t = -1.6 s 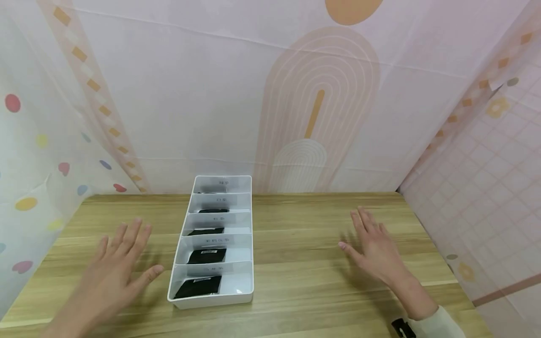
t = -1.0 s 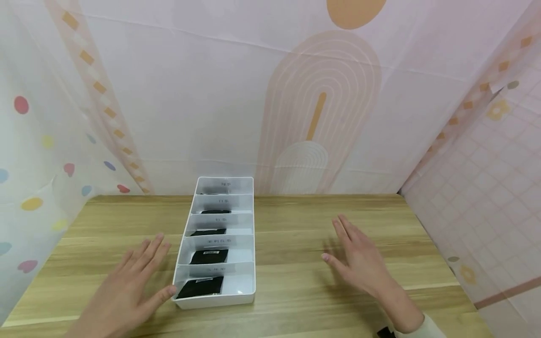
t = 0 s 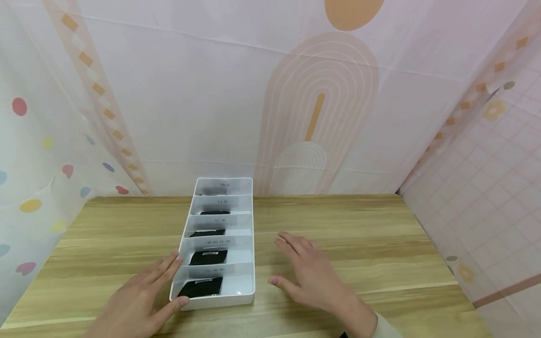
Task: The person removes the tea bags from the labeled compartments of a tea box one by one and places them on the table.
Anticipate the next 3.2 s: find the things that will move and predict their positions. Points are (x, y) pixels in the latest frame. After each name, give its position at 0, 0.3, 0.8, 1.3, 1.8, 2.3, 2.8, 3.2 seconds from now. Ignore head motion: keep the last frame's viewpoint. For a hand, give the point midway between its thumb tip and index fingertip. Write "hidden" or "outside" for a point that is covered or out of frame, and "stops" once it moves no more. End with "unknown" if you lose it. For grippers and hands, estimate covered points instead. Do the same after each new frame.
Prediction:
black tea bag with yellow label: (200, 287) (200, 287) (200, 287) (200, 287) (200, 288) (199, 289) (202, 290) (212, 274)
right hand: (259, 256) (242, 260) (211, 282) (199, 293) (199, 295) (199, 297) (203, 285) (213, 265)

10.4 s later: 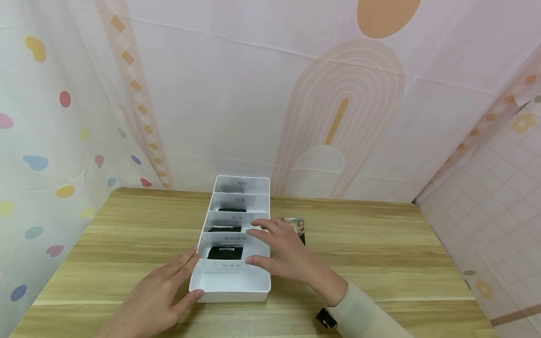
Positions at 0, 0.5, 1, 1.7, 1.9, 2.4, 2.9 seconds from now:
right hand: (234, 245) (220, 254) (216, 257) (218, 262) (219, 262) (220, 261) (228, 244)

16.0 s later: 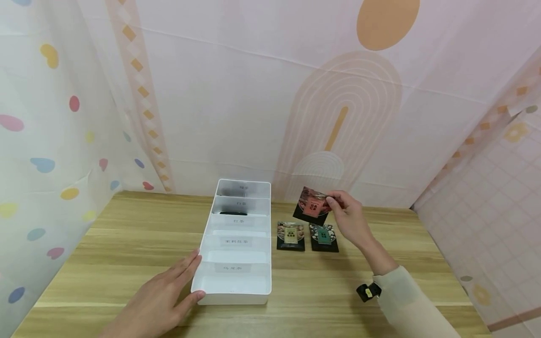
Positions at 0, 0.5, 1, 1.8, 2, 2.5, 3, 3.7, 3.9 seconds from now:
black tea bag with red label: (313, 207) (334, 210) (347, 219) (356, 236) stops
right hand: (313, 198) (333, 201) (345, 208) (349, 223) (348, 225) (346, 227) (347, 228) (352, 222) (351, 220)

